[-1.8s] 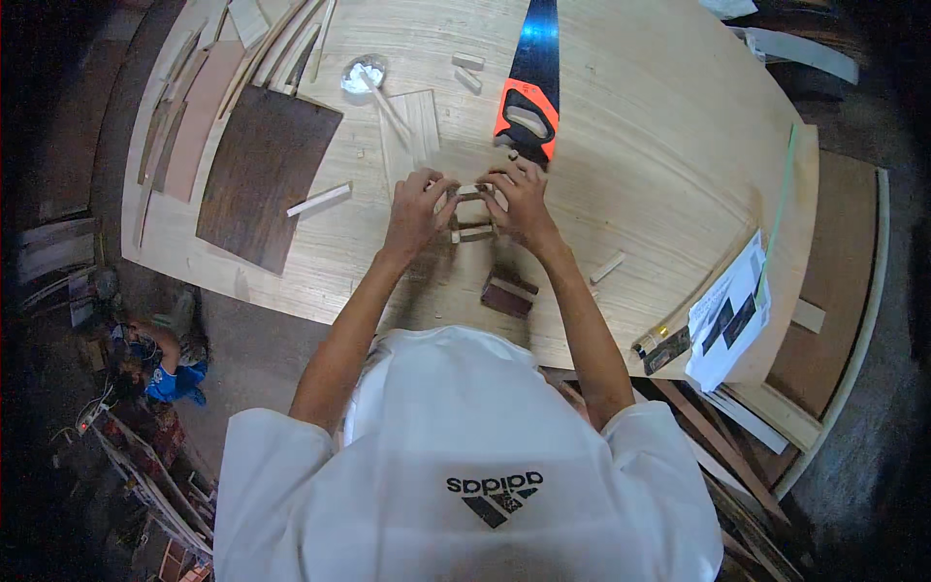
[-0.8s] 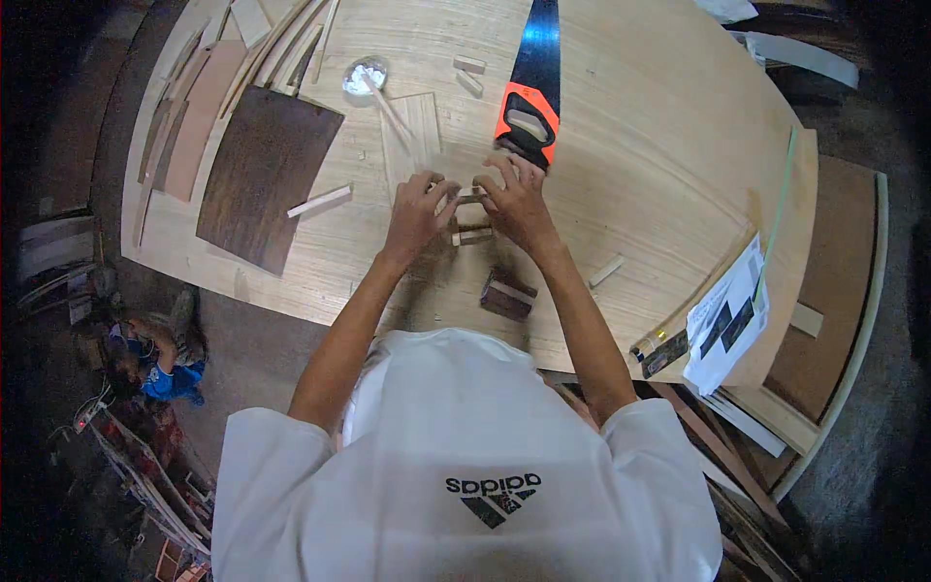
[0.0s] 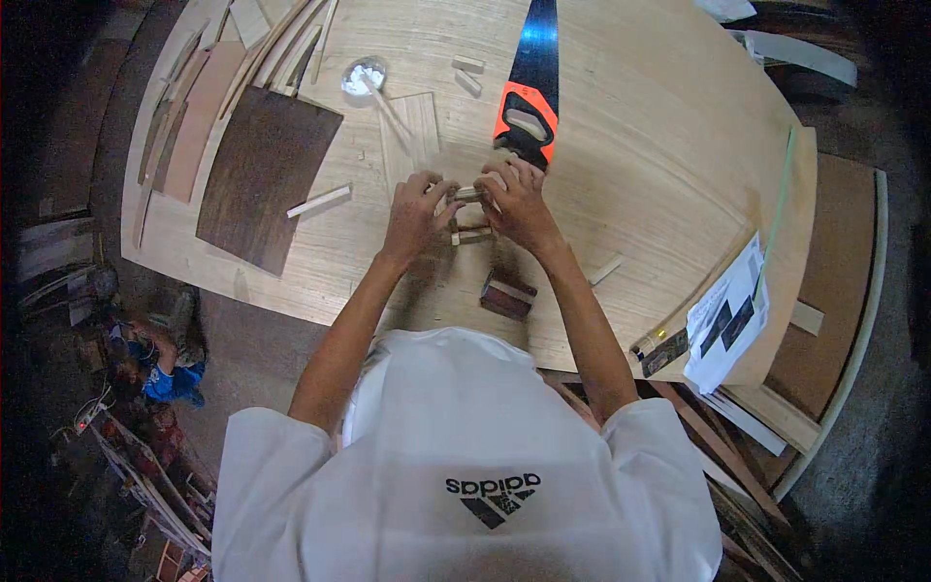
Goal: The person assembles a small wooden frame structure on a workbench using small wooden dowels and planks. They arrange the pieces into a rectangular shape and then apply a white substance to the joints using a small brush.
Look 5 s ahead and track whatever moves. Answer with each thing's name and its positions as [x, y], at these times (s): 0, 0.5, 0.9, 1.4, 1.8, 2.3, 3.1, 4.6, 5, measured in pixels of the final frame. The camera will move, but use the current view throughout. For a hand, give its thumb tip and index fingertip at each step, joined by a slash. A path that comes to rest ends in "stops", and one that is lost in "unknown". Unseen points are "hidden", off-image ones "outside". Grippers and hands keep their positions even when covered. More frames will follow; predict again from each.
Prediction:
short pale wooden stick: [468, 195] [467, 195] [473, 192] [474, 190] [476, 191] [474, 190] [472, 192] [523, 218] [523, 218]
left hand: [456, 205]/[453, 185] [453, 202]/[452, 185] [453, 202]/[453, 185] [454, 202]/[453, 185] [453, 203]/[453, 186] [452, 202]/[452, 186] [451, 203]/[450, 185] [437, 248]/[447, 223] [437, 248]/[449, 223]
right hand: [486, 200]/[480, 183] [481, 201]/[480, 184] [502, 204]/[508, 178] [499, 200]/[501, 182] [499, 198]/[500, 183] [498, 199]/[500, 182] [490, 204]/[491, 176] [479, 268]/[479, 233] [479, 269]/[481, 232]

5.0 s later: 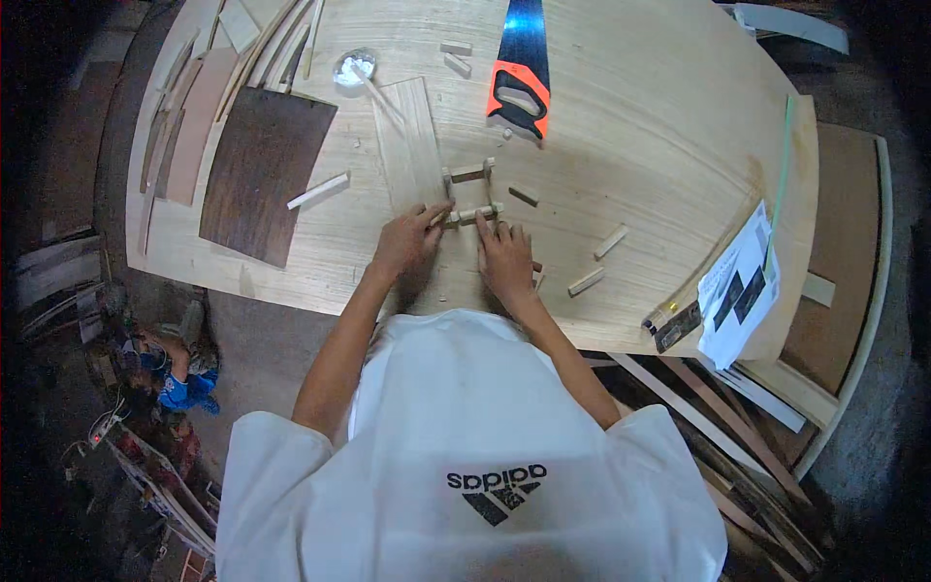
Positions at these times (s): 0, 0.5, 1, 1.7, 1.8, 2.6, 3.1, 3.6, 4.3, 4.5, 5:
right hand: [483, 249]/[481, 211] [481, 253]/[481, 218] [474, 249]/[473, 214] [471, 245]/[473, 208] [471, 246]/[473, 209] [509, 216]/[510, 197] [519, 196]/[516, 181] [468, 161]/[467, 157] [466, 164]/[467, 160] [464, 164]/[465, 164] [463, 169]/[459, 163]

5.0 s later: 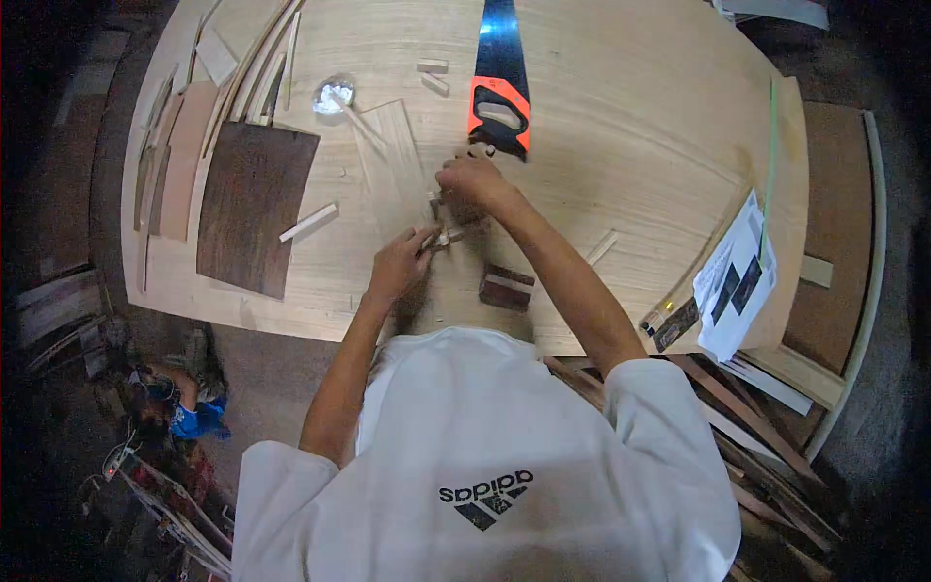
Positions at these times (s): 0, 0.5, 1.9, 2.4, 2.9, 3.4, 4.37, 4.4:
short pale wooden stick: hidden [513, 211] [513, 211] [508, 211] [481, 207] stops
left hand: [430, 251]/[435, 227] [427, 249]/[431, 225] [402, 249]/[400, 248] [402, 210]/[402, 210] [417, 176]/[420, 173] [452, 192]/[452, 186] stops
right hand: [449, 188]/[445, 183] [519, 187]/[522, 186] [520, 243]/[514, 248] [500, 208]/[502, 204] [487, 210]/[488, 202] stops

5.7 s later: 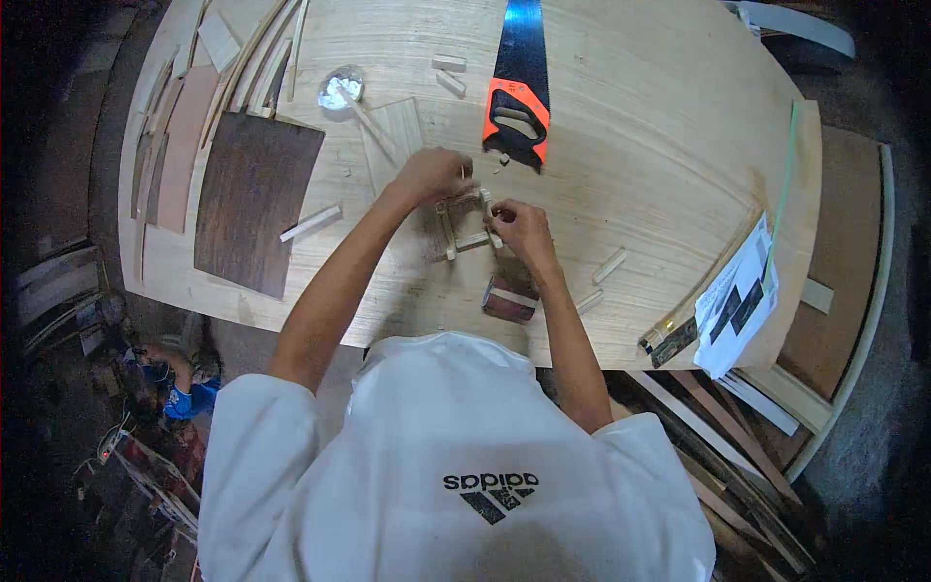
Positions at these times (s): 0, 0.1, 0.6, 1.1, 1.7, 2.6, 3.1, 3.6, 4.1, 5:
left hand: [468, 181]/[462, 174] [460, 164]/[452, 160] [471, 288]/[466, 270] [485, 264]/[475, 225] [473, 260]/[477, 227] stops

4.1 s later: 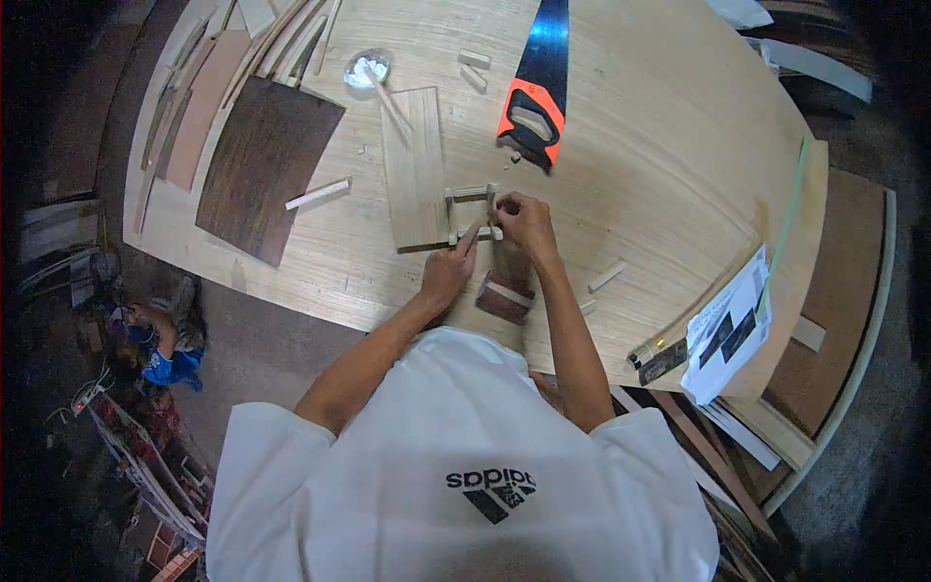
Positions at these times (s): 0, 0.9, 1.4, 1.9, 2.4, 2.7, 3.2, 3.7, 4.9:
short pale wooden stick: [492, 210] [492, 211] [492, 211] [494, 210] [495, 210] [494, 211] [496, 211] [521, 210] [525, 219]
left hand: [474, 249]/[478, 220] [474, 249]/[476, 220] [474, 249]/[476, 220] [432, 271]/[430, 245] [407, 220]/[392, 198] [407, 221]/[392, 199] [407, 222]/[391, 198] [379, 221]/[363, 203] [451, 287]/[451, 273]
right hand: [498, 210]/[500, 204] [495, 210]/[502, 203] [495, 210]/[501, 203] [499, 210]/[500, 203] [498, 211]/[501, 204] [496, 211]/[500, 207] [496, 211]/[500, 207] [513, 208]/[521, 204] [492, 292]/[488, 297]

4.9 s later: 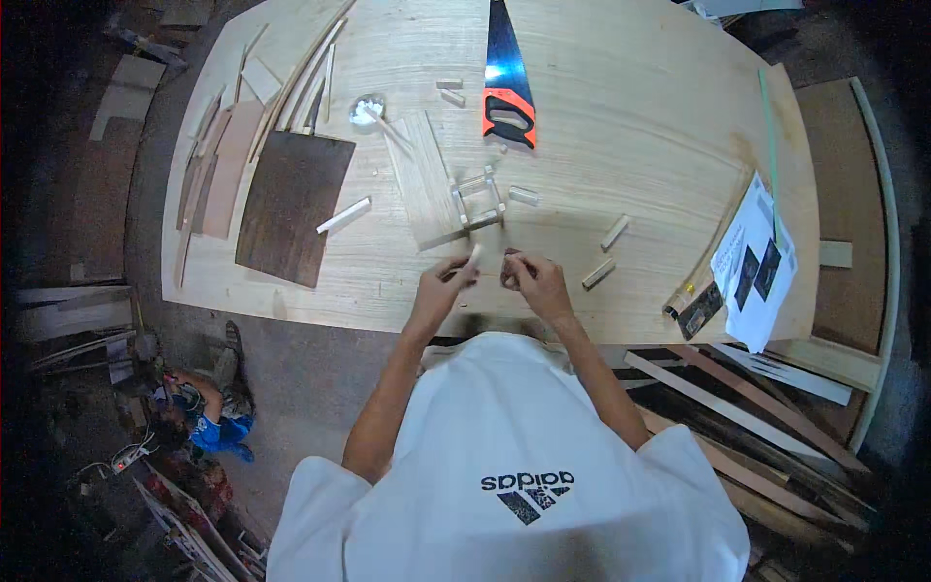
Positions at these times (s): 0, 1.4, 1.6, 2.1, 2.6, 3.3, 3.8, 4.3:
short pale wooden stick: [474, 258] [474, 169] [473, 167] [460, 163] stops
left hand: [472, 264]/[471, 258] [471, 177]/[468, 174] [471, 172]/[470, 170] [449, 153]/[444, 151] [419, 223]/[436, 233] [477, 260]/[514, 247] [389, 307]/[433, 282] [346, 309]/[386, 289]
right hand: [510, 260]/[509, 270] [515, 183]/[517, 184] [516, 185]/[518, 187] [535, 196]/[535, 203] [511, 262]/[507, 259] [493, 370]/[499, 313] [421, 389]/[453, 334] [433, 360]/[428, 324]

